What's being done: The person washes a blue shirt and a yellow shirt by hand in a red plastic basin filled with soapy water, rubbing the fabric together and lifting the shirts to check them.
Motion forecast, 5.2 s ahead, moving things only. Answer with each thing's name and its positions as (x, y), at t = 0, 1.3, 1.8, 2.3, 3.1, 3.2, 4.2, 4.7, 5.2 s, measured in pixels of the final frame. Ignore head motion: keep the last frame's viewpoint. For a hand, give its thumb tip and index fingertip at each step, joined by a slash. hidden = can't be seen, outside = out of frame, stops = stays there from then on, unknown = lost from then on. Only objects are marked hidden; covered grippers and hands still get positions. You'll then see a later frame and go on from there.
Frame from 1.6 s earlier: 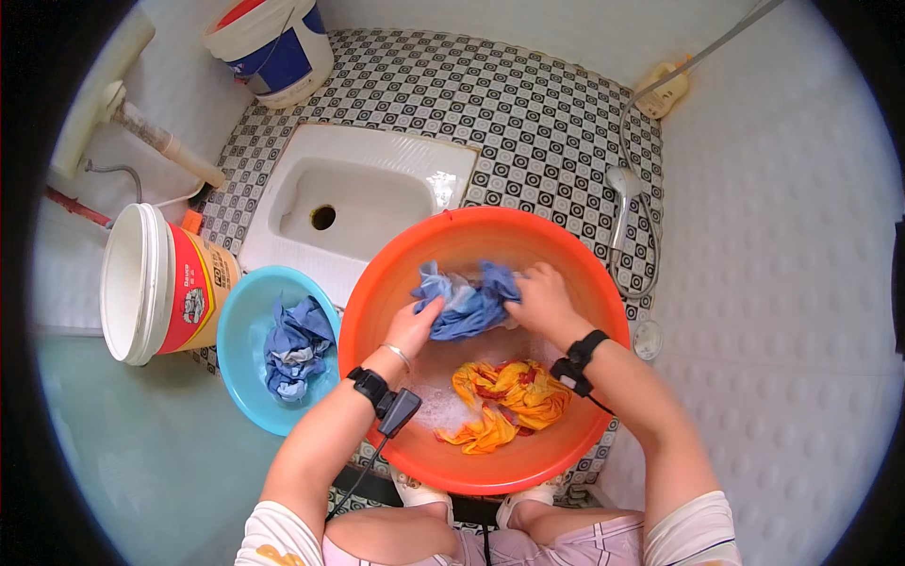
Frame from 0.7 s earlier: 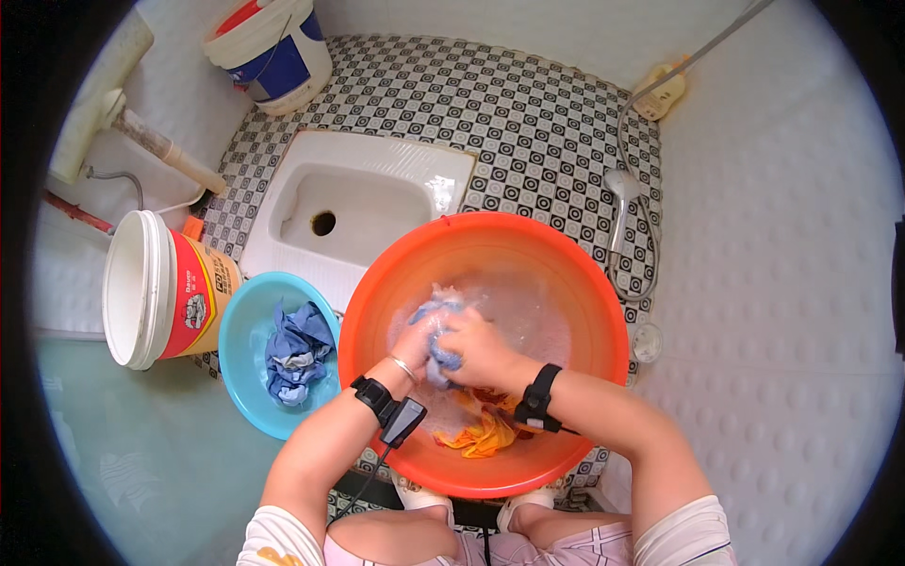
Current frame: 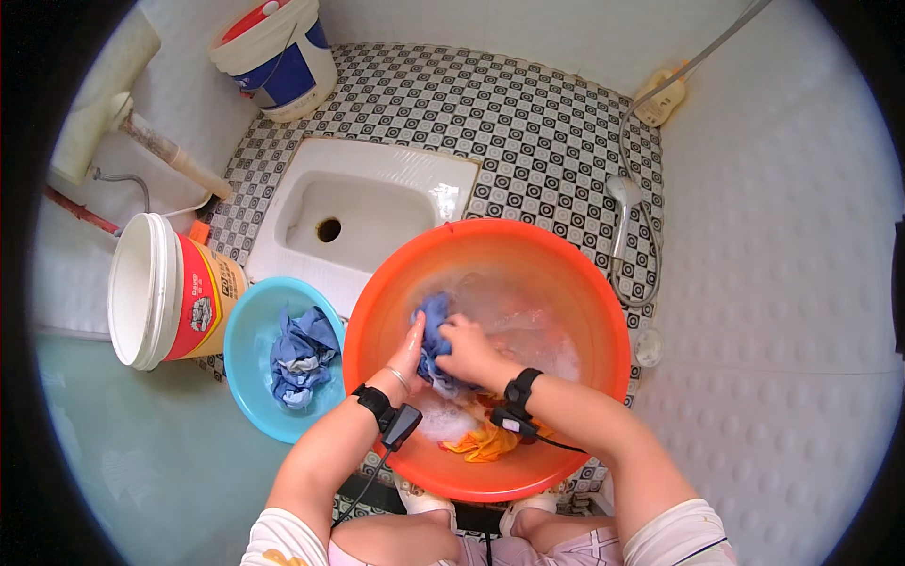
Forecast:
blue patchwork shirt: (440, 344) (461, 348) (478, 322) (483, 339) (505, 315) (508, 317) (508, 321) (497, 324) (515, 335)
left hand: (423, 312)/(446, 322) (430, 309)/(469, 326) (438, 328)/(425, 334) (452, 389)/(451, 359) (420, 297)/(418, 311) (421, 293)/(419, 309) (440, 318)/(435, 317) (478, 329)/(470, 312) (468, 375)/(464, 353)
right hand: (439, 359)/(441, 337) (440, 367)/(434, 358) (543, 324)/(548, 305) (518, 382)/(514, 362) (615, 269)/(608, 268) (616, 272)/(608, 273) (572, 270)/(567, 267) (514, 323)/(502, 308) (572, 326)/(560, 309)

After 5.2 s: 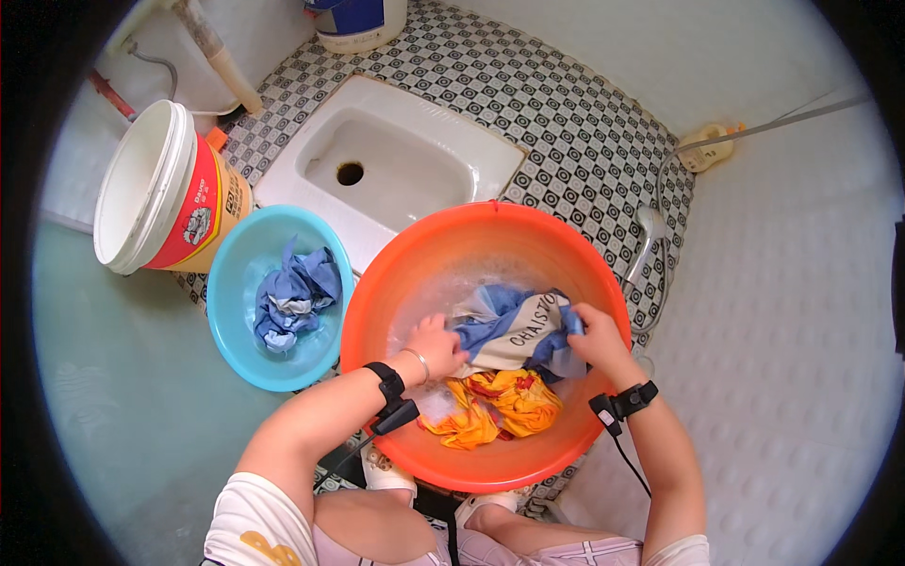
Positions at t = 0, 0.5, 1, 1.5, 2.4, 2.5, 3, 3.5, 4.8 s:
blue patchwork shirt: (516, 330) (525, 337) (529, 338) (489, 300) (500, 299) (476, 297) (413, 330) (460, 302) (451, 311)
left hand: (459, 358)/(459, 335) (456, 322)/(452, 314) (458, 311)/(458, 319) (396, 260)/(415, 275) (443, 279)/(441, 280) (404, 265)/(407, 269) (347, 301)/(343, 299) (440, 341)/(459, 302) (490, 325)/(494, 337)
right hand: (575, 334)/(568, 315) (571, 387)/(570, 367) (619, 335)/(623, 328) (592, 293)/(592, 264) (551, 305)/(560, 289) (548, 307)/(555, 293) (499, 344)/(493, 329) (486, 342)/(480, 304) (502, 332)/(507, 316)

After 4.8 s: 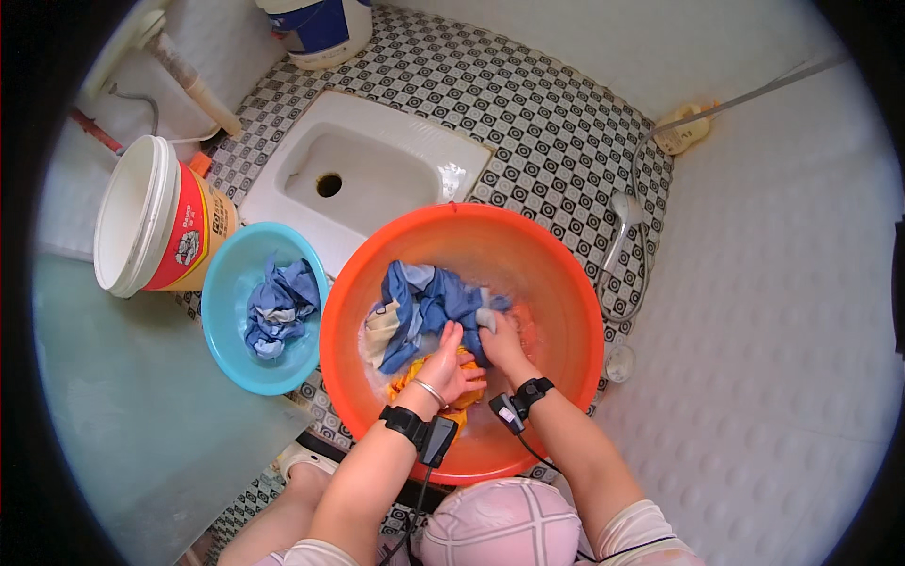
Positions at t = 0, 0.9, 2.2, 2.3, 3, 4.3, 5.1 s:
blue patchwork shirt: (428, 310) (435, 306) (416, 311) (415, 314) (446, 315) (476, 333) (483, 313)
left hand: (461, 321)/(470, 333) (437, 309)/(445, 312) (441, 300)/(468, 309) (444, 302)/(465, 309) (504, 335)/(506, 316) (486, 337)/(486, 314) (540, 352)/(504, 279)
right hand: (478, 328)/(484, 312) (493, 302)/(528, 287) (449, 346)/(448, 326) (449, 351)/(447, 331) (494, 348)/(505, 305) (491, 380)/(487, 359) (541, 324)/(526, 297)

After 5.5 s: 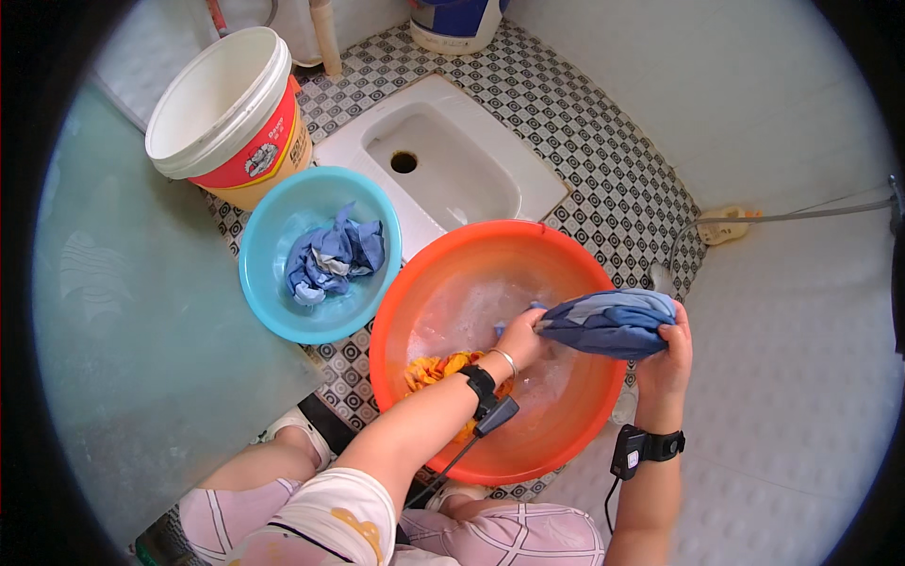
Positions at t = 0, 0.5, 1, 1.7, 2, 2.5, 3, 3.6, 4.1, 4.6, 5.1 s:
blue patchwork shirt: (601, 323) (550, 332) (548, 329) (547, 357) (570, 348) (547, 355) (522, 384) (346, 266) stops
yellow shirt with red print: (441, 372) (441, 372) (441, 372) (441, 372) (441, 372) (441, 372) (441, 372) (472, 389) (499, 366) (542, 329) (499, 331)
left hand: (560, 341)/(562, 318) (546, 337)/(548, 302) (521, 305)/(531, 294) (533, 345)/(539, 350) (544, 344)/(546, 319) (529, 324)/(548, 334) (527, 352)/(538, 368) (489, 386)/(465, 351) (509, 351)/(497, 326) (507, 337)/(478, 321) (499, 318)/(515, 328)
right hand: (659, 326)/(657, 300) (577, 331)/(534, 321) (568, 330)/(562, 317) (548, 366)/(558, 338) (580, 345)/(585, 328) (543, 358)/(550, 344) (523, 396)/(520, 385) (449, 283)/(451, 245) (519, 366)/(532, 349) (562, 348)/(595, 332) (496, 380)/(505, 361)

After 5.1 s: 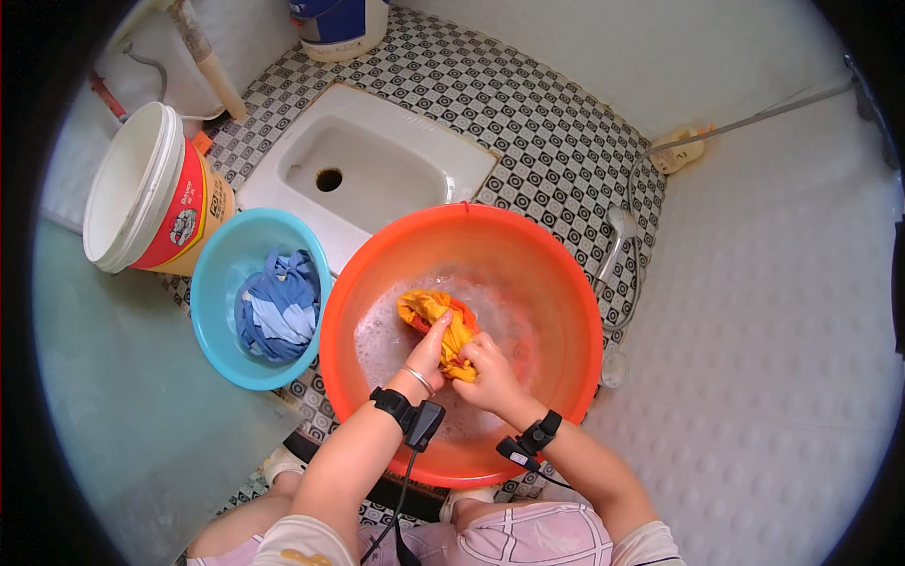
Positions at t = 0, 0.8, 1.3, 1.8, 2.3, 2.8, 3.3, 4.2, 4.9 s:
yellow shirt with red print: (441, 328) (532, 287) (647, 264) (649, 267) (468, 342) (454, 331) (448, 325) (451, 329) (481, 339)
left hand: (446, 312)/(468, 317) (408, 285)/(382, 273) (463, 239)/(469, 232) (398, 167)/(395, 189) (386, 371)/(388, 373) (445, 385)/(428, 343) (430, 306)/(393, 294) (481, 371)/(485, 348) (397, 304)/(397, 302)
right hand: (460, 377)/(464, 356) (646, 250)/(650, 234) (731, 196)/(729, 178) (700, 237)/(696, 230) (518, 423)/(502, 414) (472, 336)/(492, 314) (463, 327)/(480, 306) (525, 327)/(534, 291) (590, 303)/(592, 312)

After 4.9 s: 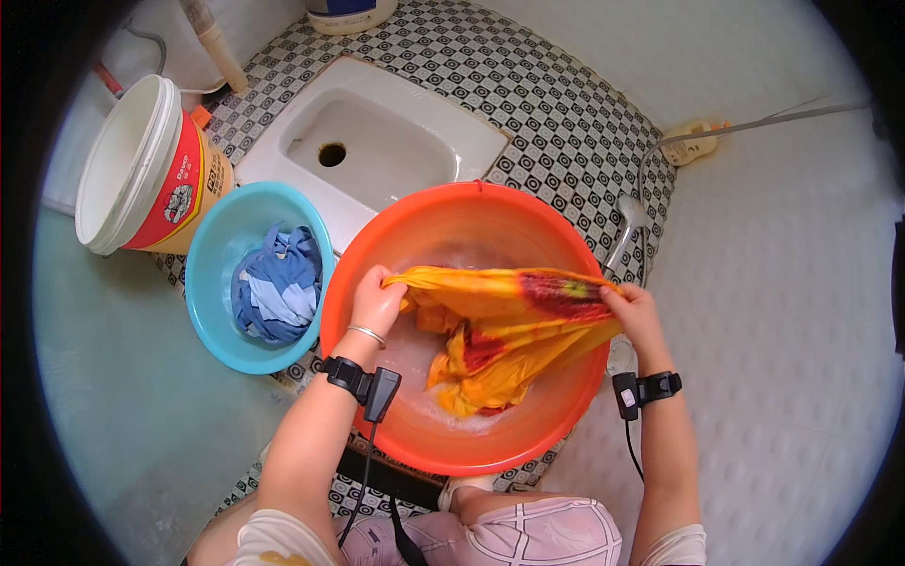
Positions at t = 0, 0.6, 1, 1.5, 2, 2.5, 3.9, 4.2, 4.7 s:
yellow shirt with red print: (498, 328) (483, 320) (477, 333) (520, 302) (515, 309) (535, 321) (496, 303) (498, 303) (478, 304)
small white soap piece: hidden hidden hidden hidden hidden hidden (594, 360) (603, 365) (555, 298)
left hand: (400, 285)/(400, 283) (418, 305)/(397, 315) (420, 366)/(410, 337) (478, 273)/(485, 269) (464, 345)/(455, 310) (462, 363)/(463, 353) (457, 303)/(433, 270) (453, 302)/(429, 270) (425, 329)/(400, 290)
right hand: (601, 292)/(602, 300) (561, 332)/(563, 315) (571, 366)/(557, 352) (562, 298)/(573, 237) (603, 295)/(599, 293) (639, 263)/(631, 261) (585, 358)/(589, 360) (607, 355)/(607, 357) (552, 311)/(547, 298)

